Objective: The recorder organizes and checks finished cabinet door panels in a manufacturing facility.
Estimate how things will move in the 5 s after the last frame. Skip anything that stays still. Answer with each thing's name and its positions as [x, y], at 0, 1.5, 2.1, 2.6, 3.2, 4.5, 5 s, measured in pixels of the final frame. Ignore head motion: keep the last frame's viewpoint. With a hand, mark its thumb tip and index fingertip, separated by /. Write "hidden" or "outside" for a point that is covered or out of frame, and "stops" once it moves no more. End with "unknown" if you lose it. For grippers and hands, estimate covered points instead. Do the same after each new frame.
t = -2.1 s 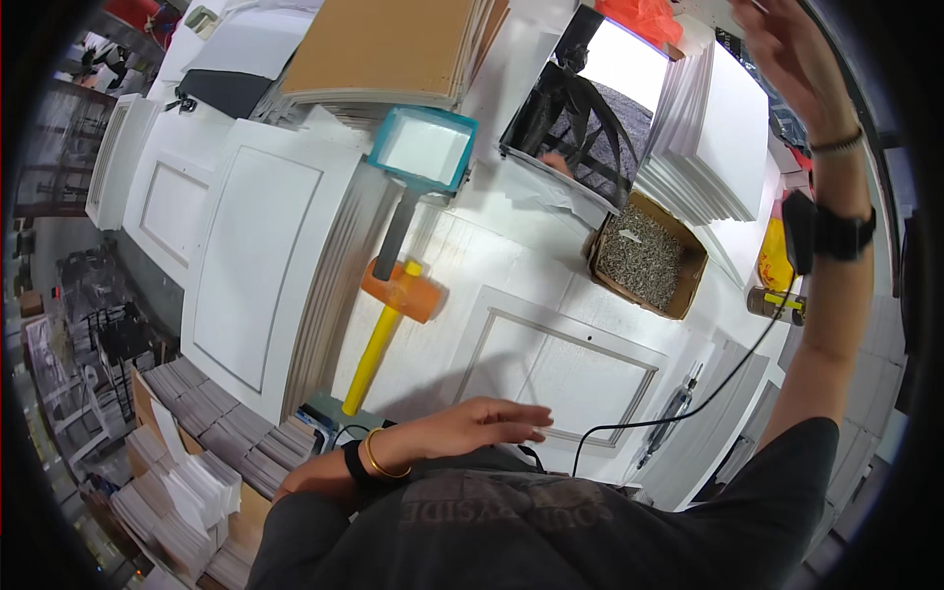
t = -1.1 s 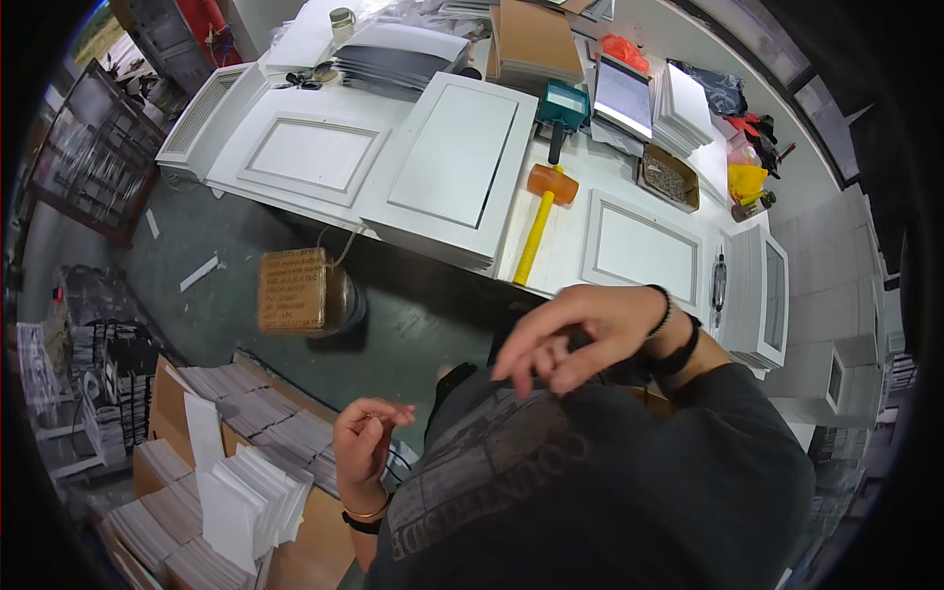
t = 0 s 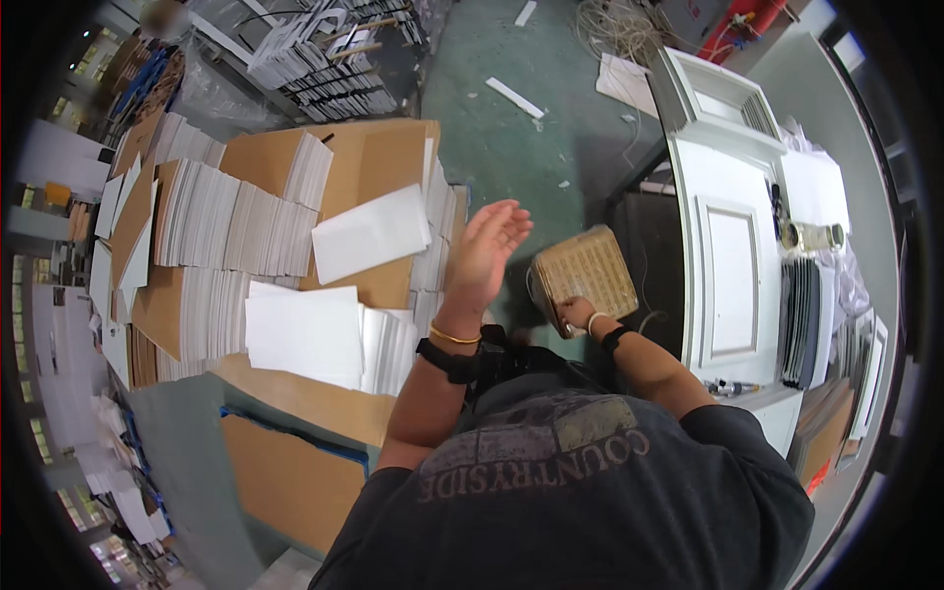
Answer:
bucket stool with taped cardboard seat: [586, 277] hidden hidden hidden hidden [370, 46] [370, 46]
left hand: [497, 210]/[510, 203] [358, 52]/[352, 57] [331, 47]/[313, 65] [325, 45]/[308, 64] [331, 54]/[322, 64] [342, 50]/[311, 60] [342, 53]/[311, 63]
right hand: [558, 308]/[559, 315] [495, 51]/[492, 54] [391, 14]/[390, 10] [353, 14]/[351, 11] [357, 16]/[353, 12] [357, 4]/[348, 6] [312, 39]/[304, 40]

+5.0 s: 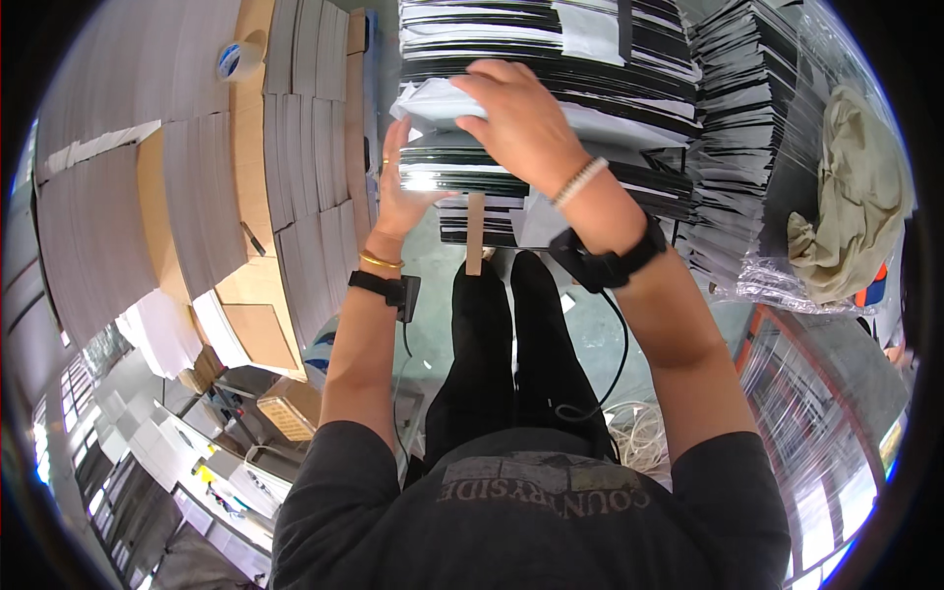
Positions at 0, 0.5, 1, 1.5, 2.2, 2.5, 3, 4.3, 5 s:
stack of rectangular mirror panes: [531, 177] [539, 180] [529, 173] [553, 178] [559, 179] [555, 180] [541, 178] [484, 340] [368, 462]
left hand: [458, 193]/[410, 122] [467, 192]/[389, 124] [462, 193]/[421, 138] [456, 198]/[423, 138] [451, 201]/[415, 136] [447, 205]/[411, 133] [417, 154]/[411, 126] [372, 341]/[387, 344] [340, 454]/[370, 431]
right hand: [468, 113]/[462, 88] [445, 146]/[439, 138] [522, 149]/[534, 124] [688, 155]/[666, 156] [658, 200]/[673, 155] [649, 197]/[662, 160] [649, 233]/[642, 194] [591, 294]/[589, 304] [383, 381]/[393, 374]

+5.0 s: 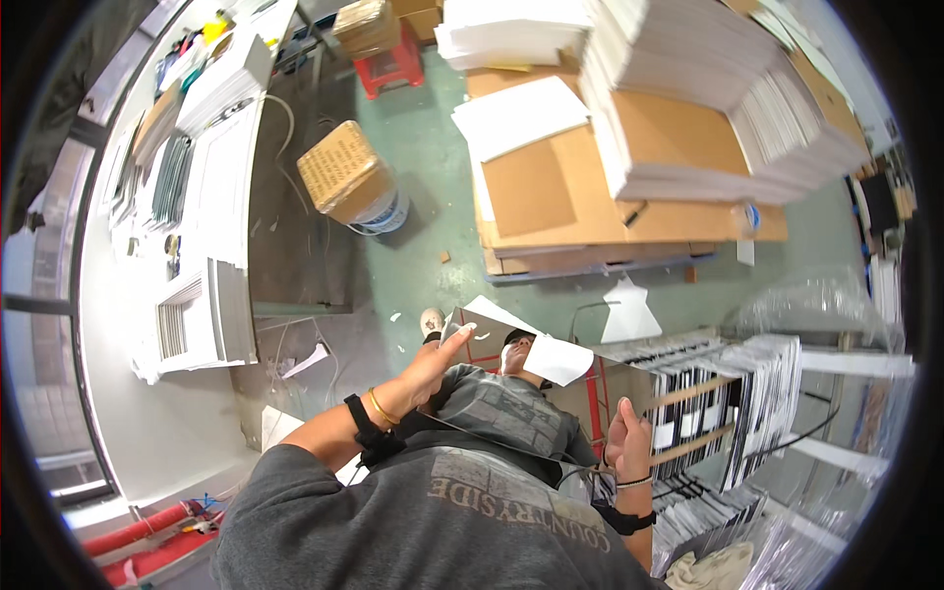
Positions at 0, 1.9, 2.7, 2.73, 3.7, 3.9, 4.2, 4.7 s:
stack of rectangular mirror panes: [524, 395] [265, 128] [281, 46] [281, 43] [249, 32] [239, 35] [238, 33] [227, 33]
left hand: [467, 332]/[466, 347] [237, 184]/[238, 186] [247, 68]/[253, 68] [247, 66]/[253, 65] [227, 51]/[230, 51] [229, 54]/[233, 56] [234, 44]/[237, 46] [239, 36]/[240, 38]
right hand: [627, 402]/[624, 404] [283, 72]/[296, 77] [298, 12]/[308, 25] [297, 9]/[307, 22] [253, 6]/[261, 12] [237, 19]/[250, 9] [229, 27]/[240, 21] [204, 31]/[213, 33]

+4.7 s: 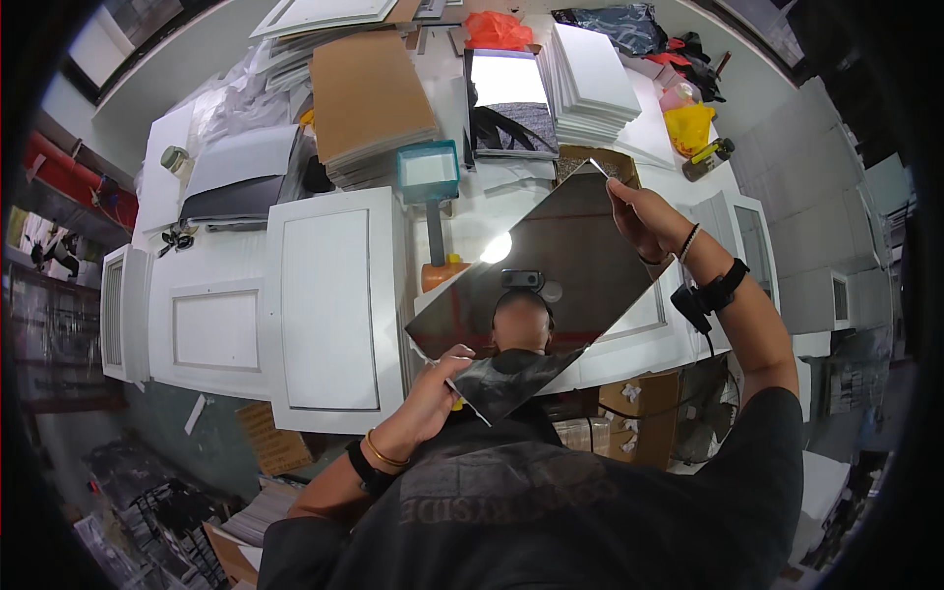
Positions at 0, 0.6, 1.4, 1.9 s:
stack of rectangular mirror panes: [534, 292] [548, 171] [517, 124] [510, 128]
left hand: [463, 364]/[472, 356] [528, 249]/[531, 241] [544, 176]/[534, 180] [542, 177]/[532, 184]
right hand: [615, 177]/[605, 204] [555, 62]/[560, 81] [498, 42]/[507, 51] [496, 48]/[504, 54]

